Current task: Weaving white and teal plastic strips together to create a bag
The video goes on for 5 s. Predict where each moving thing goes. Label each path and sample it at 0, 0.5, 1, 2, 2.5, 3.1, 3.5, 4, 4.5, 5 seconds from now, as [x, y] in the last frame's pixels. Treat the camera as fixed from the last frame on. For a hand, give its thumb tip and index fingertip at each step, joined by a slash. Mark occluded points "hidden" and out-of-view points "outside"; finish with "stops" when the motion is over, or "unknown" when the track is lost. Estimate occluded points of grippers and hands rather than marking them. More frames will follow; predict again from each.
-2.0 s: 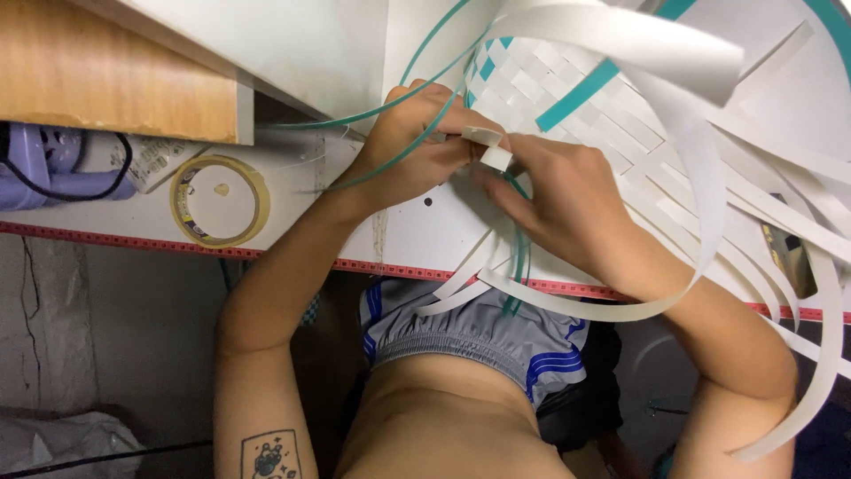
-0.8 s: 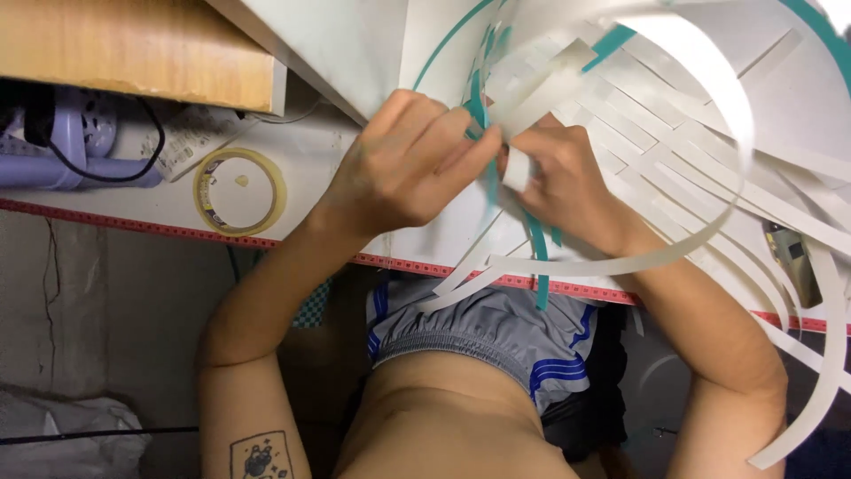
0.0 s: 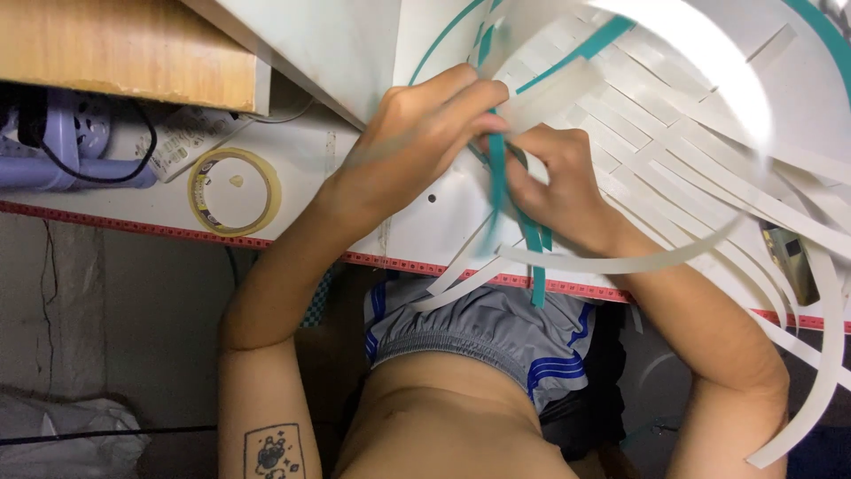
white and teal woven strip bag: [609, 117] [608, 118] [613, 120] [609, 124] [606, 122] [608, 117] [601, 112] [592, 103] [593, 108] [610, 120]
left hand: [479, 114]/[491, 113] [468, 92]/[493, 85] [450, 131]/[515, 105] [483, 104]/[508, 120] [499, 125]/[513, 136] [508, 157]/[508, 142] [517, 162]/[512, 168] [485, 83]/[481, 86] [477, 71]/[472, 91] [467, 75]/[436, 115]
right hand: [489, 146]/[501, 165] [494, 152]/[524, 178] [499, 146]/[501, 165] [519, 127]/[505, 139] [497, 157]/[487, 159] [494, 171]/[472, 143] [490, 183]/[469, 177] [538, 174]/[519, 134] [553, 184]/[537, 145] [561, 197]/[534, 163]

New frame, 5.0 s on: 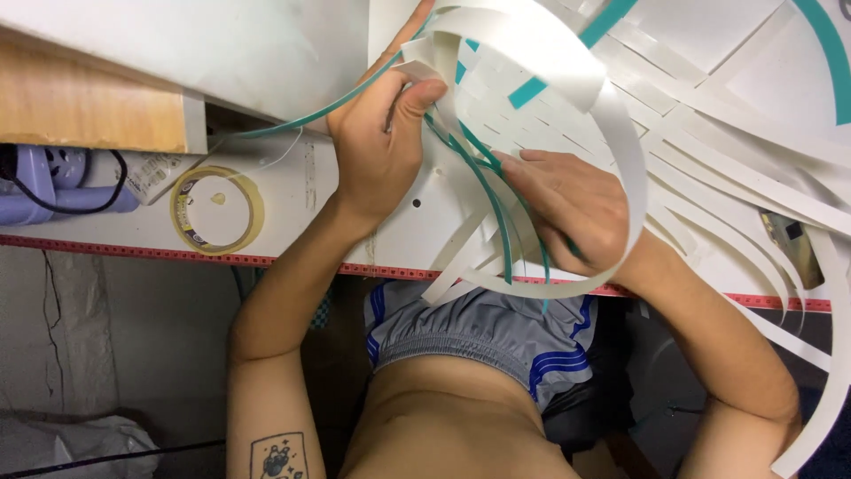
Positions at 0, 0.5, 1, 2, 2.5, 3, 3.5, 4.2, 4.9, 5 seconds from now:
white and teal woven strip bag: [585, 117] [571, 117] [567, 111] [570, 103] [577, 102] [568, 110] [572, 114] [575, 108] [593, 76] [599, 71]
left hand: [431, 81]/[406, 122] [421, 78]/[426, 85] [428, 78]/[424, 100] [472, 171]/[421, 71] [501, 151]/[442, 29] [485, 149]/[405, 33] [484, 151]/[406, 40] [483, 151]/[390, 58] [511, 126]/[464, 52] [508, 117]/[476, 47]
right hand: [542, 199]/[510, 166] [569, 195]/[538, 163] [594, 187]/[575, 149] [592, 203]/[570, 165] [574, 206]/[551, 171] [510, 220]/[479, 179] [460, 215]/[467, 187] [455, 194]/[449, 148] [498, 93]/[485, 50] [501, 87]/[487, 53]

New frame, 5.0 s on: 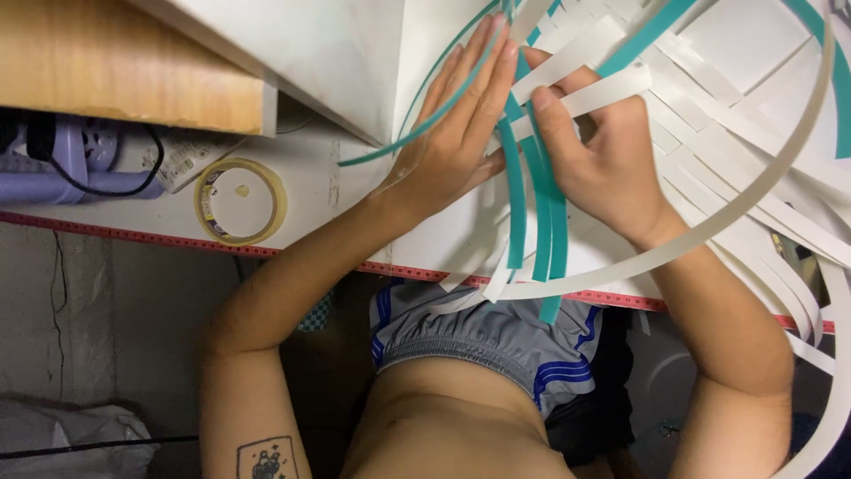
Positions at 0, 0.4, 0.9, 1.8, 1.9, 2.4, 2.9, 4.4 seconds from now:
white and teal woven strip bag: [632, 82] [626, 79] [630, 78] [622, 74] [621, 74] [619, 75] [620, 71] [641, 113]
left hand: [534, 123]/[513, 54] [540, 133]/[508, 47] [468, 108]/[503, 68] [500, 87]/[514, 78] [496, 90]/[517, 64] [505, 88]/[485, 33] [504, 91]/[504, 55] [469, 39]/[480, 6]
right hand: [538, 92]/[525, 59] [533, 90]/[518, 59] [534, 91]/[520, 65] [521, 114]/[521, 84] [520, 119]/[516, 83] [522, 90]/[517, 98] [516, 82]/[513, 70] [515, 77]/[521, 76]

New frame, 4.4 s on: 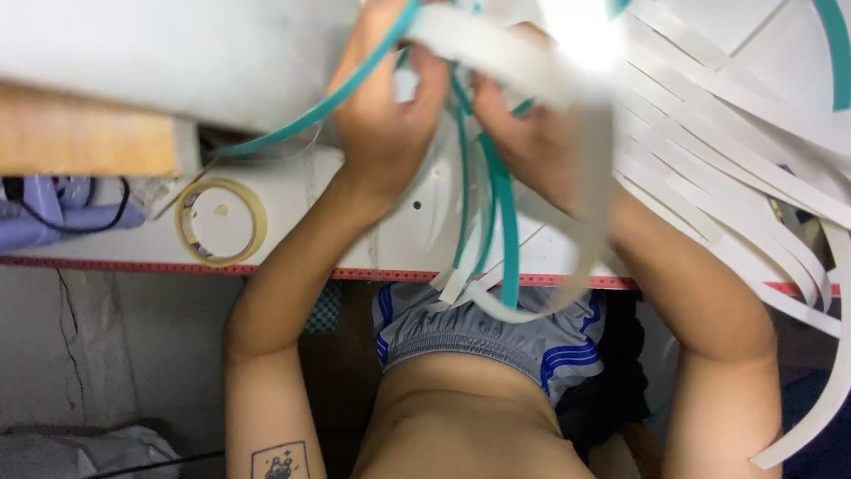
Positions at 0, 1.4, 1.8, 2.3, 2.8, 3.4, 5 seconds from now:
white and teal woven strip bag: [605, 93] [614, 110] [615, 110] [603, 110] [608, 110] [583, 115] [621, 114]
left hand: [415, 34]/outside [428, 37]/[438, 24] [408, 36]/[428, 38] [419, 41]/outside [419, 37]/[412, 35] [317, 22]/outside [438, 74]/[423, 93]
right hand: [472, 67]/[477, 67] [393, 163]/[429, 37] [389, 150]/[428, 63] [389, 202]/[402, 73] [397, 252]/[424, 94] [426, 137]/[427, 89] [488, 86]/[493, 99]

